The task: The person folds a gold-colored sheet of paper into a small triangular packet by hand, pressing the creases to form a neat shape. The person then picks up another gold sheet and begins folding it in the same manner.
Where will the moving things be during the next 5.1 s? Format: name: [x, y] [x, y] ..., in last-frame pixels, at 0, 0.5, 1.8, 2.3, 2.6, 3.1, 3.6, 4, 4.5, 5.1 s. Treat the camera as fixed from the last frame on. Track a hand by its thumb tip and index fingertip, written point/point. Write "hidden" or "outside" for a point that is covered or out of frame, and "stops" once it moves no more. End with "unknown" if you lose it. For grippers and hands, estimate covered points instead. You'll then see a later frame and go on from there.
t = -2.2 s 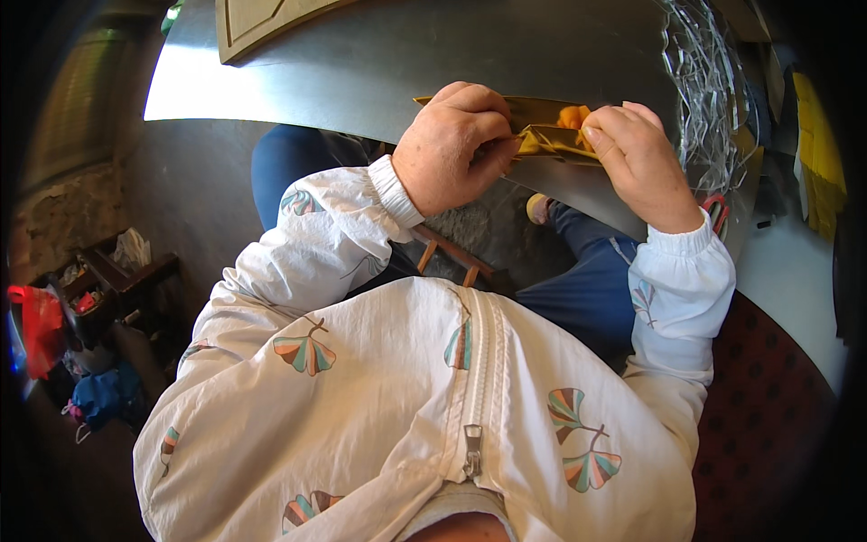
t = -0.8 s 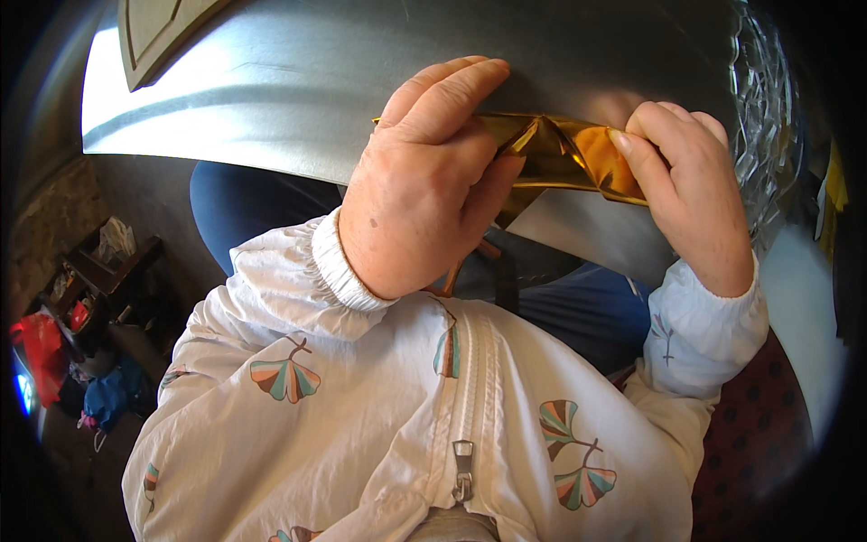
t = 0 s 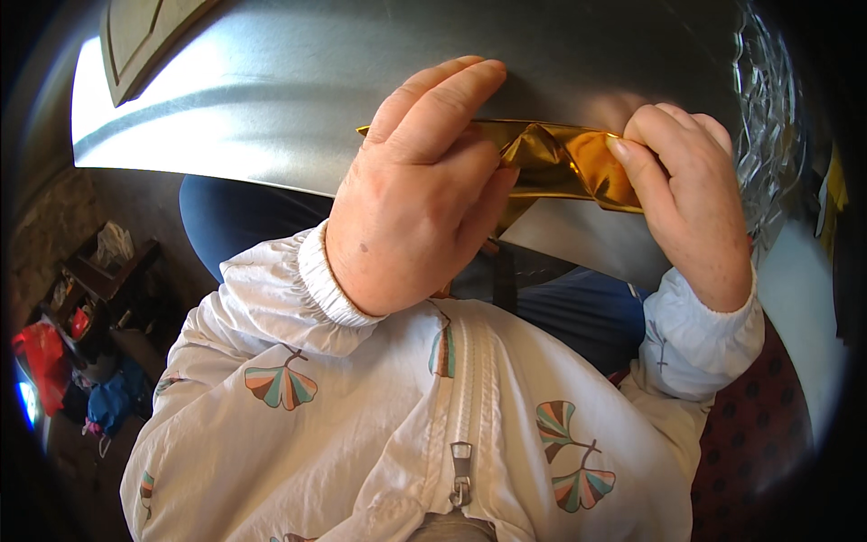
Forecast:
gold foil paper sheet: [536, 160] [538, 164] [538, 154] [561, 133] [562, 136] [531, 141] [537, 86] [530, 103] [535, 98] [532, 92]
left hand: [496, 173]/[490, 158] [538, 265]/[581, 169] [495, 269]/[588, 176] [509, 247]/[590, 161] [514, 237]/[591, 155] [397, 218]/[425, 128] [488, 207]/[527, 179] [490, 192]/[508, 174] [490, 174]/[480, 161] [475, 179]/[465, 175]
right hand: [628, 141]/[646, 156] [634, 142]/[659, 160] [649, 132]/[674, 161] [539, 213]/[580, 164] [629, 202]/[679, 175] [509, 194]/[580, 142] [522, 189]/[527, 160] [532, 197]/[539, 179] [551, 173]/[553, 180] [551, 164]/[548, 177]

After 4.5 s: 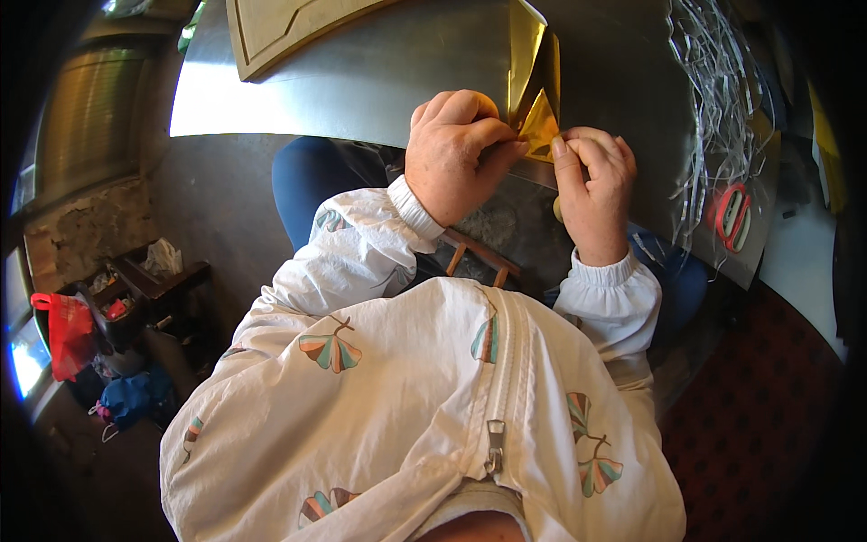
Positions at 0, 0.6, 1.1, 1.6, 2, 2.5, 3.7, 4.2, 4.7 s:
gold foil paper sheet: [534, 92] [532, 91] [509, 76] [505, 77] [503, 87] [502, 92] [511, 86] [510, 74] [513, 70]
left hand: [514, 147]/[505, 136] [504, 152]/[497, 145] [524, 197]/[540, 143] [527, 206]/[535, 147] [520, 212]/[544, 147] [527, 220]/[546, 147] [533, 197]/[540, 156] [532, 188]/[541, 152] [533, 207]/[543, 160]
right hand: [555, 142]/[559, 151] [552, 133]/[554, 149] [551, 138]/[556, 148] [549, 135]/[556, 148] [614, 122]/[589, 98] [584, 135]/[558, 108] [546, 202]/[557, 162] [529, 162]/[537, 114] [525, 149]/[527, 100]

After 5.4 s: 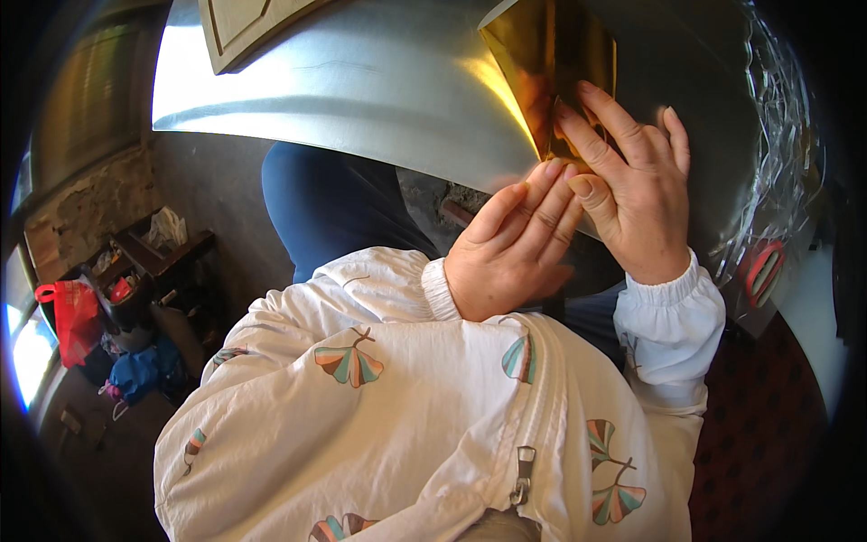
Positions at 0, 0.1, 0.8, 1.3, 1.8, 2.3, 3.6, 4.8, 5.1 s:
gold foil paper sheet: [555, 76] [572, 86] [568, 79] [573, 77] [580, 82] [672, 208] [583, 119] [598, 101] [599, 99]
left hand: [552, 251]/[569, 190] [549, 254]/[565, 192] [541, 256]/[567, 187] [554, 208]/[548, 104] [527, 180]/[552, 113] [580, 163]/[587, 135] [528, 185]/[576, 158] [542, 155]/[551, 137] [545, 147]/[544, 132]
right hand: [570, 166]/[564, 115] [572, 159]/[561, 114] [571, 145]/[557, 104] [570, 143]/[560, 108] [562, 196]/[570, 132] [686, 393]/[790, 253] [575, 217]/[587, 147] [603, 171]/[603, 156] [608, 162]/[609, 161]

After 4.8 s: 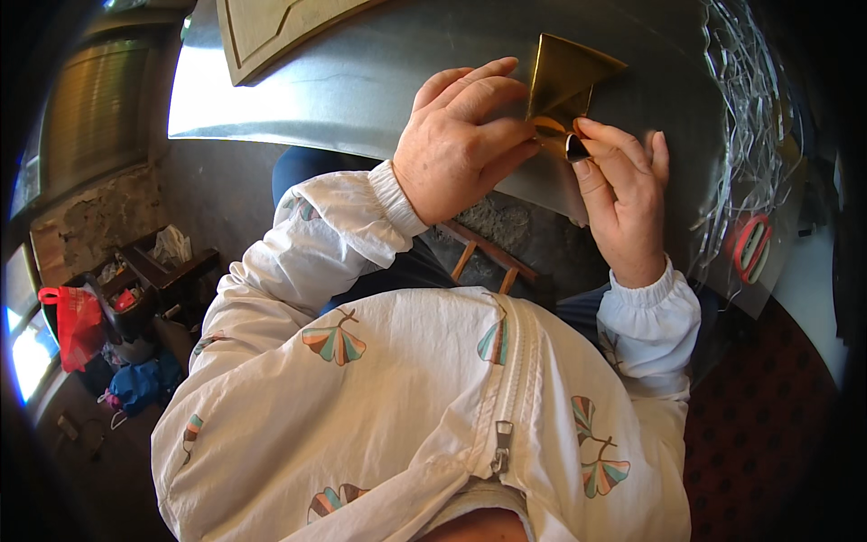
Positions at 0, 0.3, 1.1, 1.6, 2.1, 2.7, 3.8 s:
left hand: [522, 150]/[528, 133] [524, 143]/[521, 129] [524, 133]/[516, 120] [556, 185]/[569, 106] [559, 212]/[559, 105] [560, 245]/[572, 110] [569, 222]/[544, 108]
right hand: [577, 159]/[576, 146] [581, 150]/[582, 150] [580, 129]/[593, 145] [580, 129]/[590, 142] [580, 130]/[591, 143] [587, 142]/[596, 136] [561, 215]/[579, 172]

